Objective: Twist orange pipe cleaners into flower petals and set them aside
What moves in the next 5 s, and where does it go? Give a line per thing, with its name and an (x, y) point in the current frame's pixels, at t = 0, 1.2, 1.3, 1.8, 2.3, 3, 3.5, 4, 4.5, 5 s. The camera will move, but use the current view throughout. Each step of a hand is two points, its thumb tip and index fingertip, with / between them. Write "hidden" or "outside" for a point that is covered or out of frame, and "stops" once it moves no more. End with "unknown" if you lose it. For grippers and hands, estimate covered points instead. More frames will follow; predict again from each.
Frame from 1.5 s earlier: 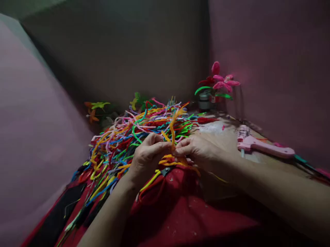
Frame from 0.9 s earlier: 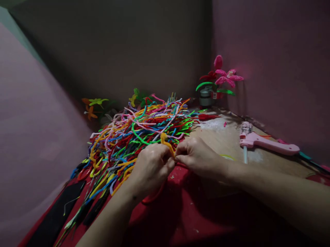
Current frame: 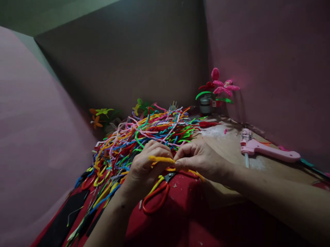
orange pipe cleaner petal: (169, 161) (178, 154) (175, 156) (179, 163) (173, 166) (172, 164) (173, 159) (171, 161) (175, 160) (175, 157)
left hand: (173, 163)/(175, 166) (173, 159)/(174, 165) (172, 159)/(172, 166) (176, 162)/(172, 170) (172, 159)/(169, 166) (172, 158)/(172, 162) (174, 155)/(172, 157) (170, 156)/(167, 160) (175, 151)/(178, 159) (177, 152)/(176, 161)
right hand: (174, 165)/(175, 166) (177, 164)/(178, 169) (175, 165)/(176, 169) (175, 154)/(177, 162) (176, 169)/(177, 174) (174, 167)/(174, 172) (171, 165)/(175, 172) (172, 166)/(175, 175) (170, 162)/(174, 173) (173, 161)/(175, 173)

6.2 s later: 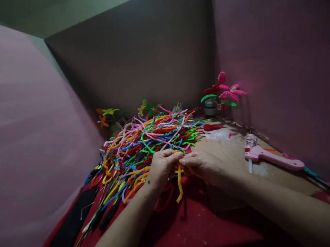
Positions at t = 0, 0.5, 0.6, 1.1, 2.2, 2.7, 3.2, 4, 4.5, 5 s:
orange pipe cleaner petal: (179, 163) (184, 151) (185, 151) (189, 150) (189, 150) (186, 150) (185, 151) (183, 153) stops
left hand: (183, 153)/(180, 161) (184, 155)/(183, 163) (187, 158)/(184, 166) (194, 161)/(190, 166) (191, 171)/(198, 170) (185, 161)/(187, 156) (188, 164)/(190, 165) (183, 162)/(182, 158) (188, 167)/(184, 157) (184, 165)/(185, 169)

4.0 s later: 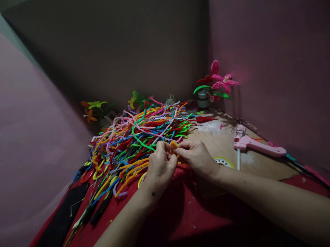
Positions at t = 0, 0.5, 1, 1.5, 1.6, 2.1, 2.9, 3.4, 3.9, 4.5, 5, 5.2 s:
left hand: (174, 155)/(173, 151) (179, 159)/(174, 150) (175, 157)/(176, 161) (170, 151)/(167, 150) (173, 153)/(170, 154) (175, 156)/(173, 159) (173, 157)/(176, 152) (186, 170)/(184, 152) (183, 157)/(182, 150) (179, 151)/(180, 156) (176, 153)/(178, 158) (173, 152)/(174, 155)
right hand: (174, 150)/(172, 156) (175, 146)/(177, 152) (176, 152)/(176, 156) (176, 148)/(177, 149) (175, 148)/(177, 151) (176, 153)/(177, 156) (177, 152)/(178, 150) (179, 148)/(183, 149) (178, 149)/(183, 151) (179, 146)/(183, 150) (177, 141)/(180, 147) (176, 150)/(178, 152)

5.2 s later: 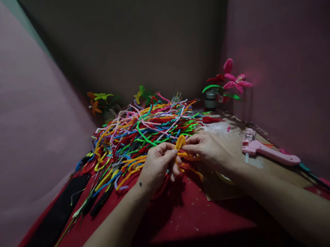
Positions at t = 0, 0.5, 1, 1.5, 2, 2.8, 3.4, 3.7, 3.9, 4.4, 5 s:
orange pipe cleaner petal: (180, 144) (180, 146) (180, 145) (181, 146) (182, 147) (181, 144) (185, 152) (183, 152) (183, 152) (186, 153) (182, 154)
left hand: (180, 150)/(181, 153) (181, 152)/(178, 153) (180, 152)/(178, 155) (182, 153)/(179, 155) (181, 156)/(180, 155) (182, 152)/(181, 151) (181, 154)/(182, 160) (180, 156)/(179, 164) (179, 156)/(178, 163) (185, 160)/(185, 164) (179, 154)/(183, 153)
right hand: (183, 149)/(185, 151) (183, 142)/(189, 141) (180, 146)/(184, 145) (181, 151)/(179, 152) (181, 152)/(180, 155) (179, 151)/(180, 152) (184, 140)/(188, 146) (185, 141)/(188, 146) (185, 141)/(188, 144) (184, 144)/(189, 148) (183, 144)/(187, 149)

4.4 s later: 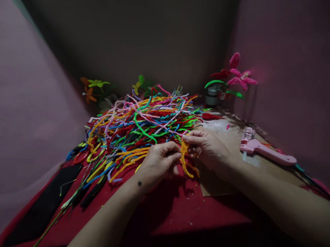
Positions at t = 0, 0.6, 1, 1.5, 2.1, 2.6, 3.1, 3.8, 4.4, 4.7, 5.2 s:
orange pipe cleaner petal: (184, 148) (180, 148) (180, 147) (180, 147) (179, 145) (179, 144) (180, 140) (175, 140) (181, 141) (184, 142) (180, 141)
left hand: (183, 155)/(183, 159) (177, 148)/(181, 148) (182, 151)/(179, 160) (181, 152)/(178, 160) (181, 150)/(178, 159) (182, 151)/(181, 156) (177, 149)/(178, 151) (178, 147)/(179, 148) (176, 150)/(179, 151) (178, 151)/(179, 154) (173, 148)/(176, 149)
right hand: (183, 138)/(188, 143) (182, 139)/(186, 144) (182, 136)/(186, 148) (180, 138)/(182, 147) (183, 133)/(182, 143) (179, 142)/(180, 148) (178, 141)/(177, 145) (174, 149)/(168, 138) (184, 150)/(183, 151) (182, 151)/(183, 151) (180, 149)/(177, 147)

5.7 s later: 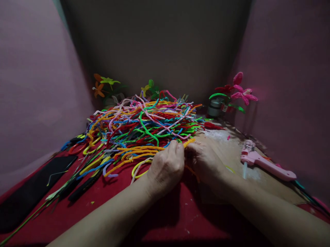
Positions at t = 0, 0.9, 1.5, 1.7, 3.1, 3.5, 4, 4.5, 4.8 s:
orange pipe cleaner petal: (188, 143) (187, 142) (187, 140) (188, 139) (177, 147) (179, 149) (178, 147) (179, 148) (181, 149)
left hand: (179, 152)/(181, 155) (179, 147)/(180, 153) (183, 145)/(182, 151) (182, 147)/(181, 149) (184, 150)/(180, 157) (182, 153)/(183, 157) (179, 139)/(180, 143) (183, 147)/(182, 150) (180, 145)/(181, 148)
right hand: (185, 151)/(188, 153) (185, 151)/(184, 149) (183, 144)/(183, 144) (184, 143)/(184, 145) (176, 160)/(180, 167) (176, 160)/(177, 164) (176, 155)/(182, 164) stops

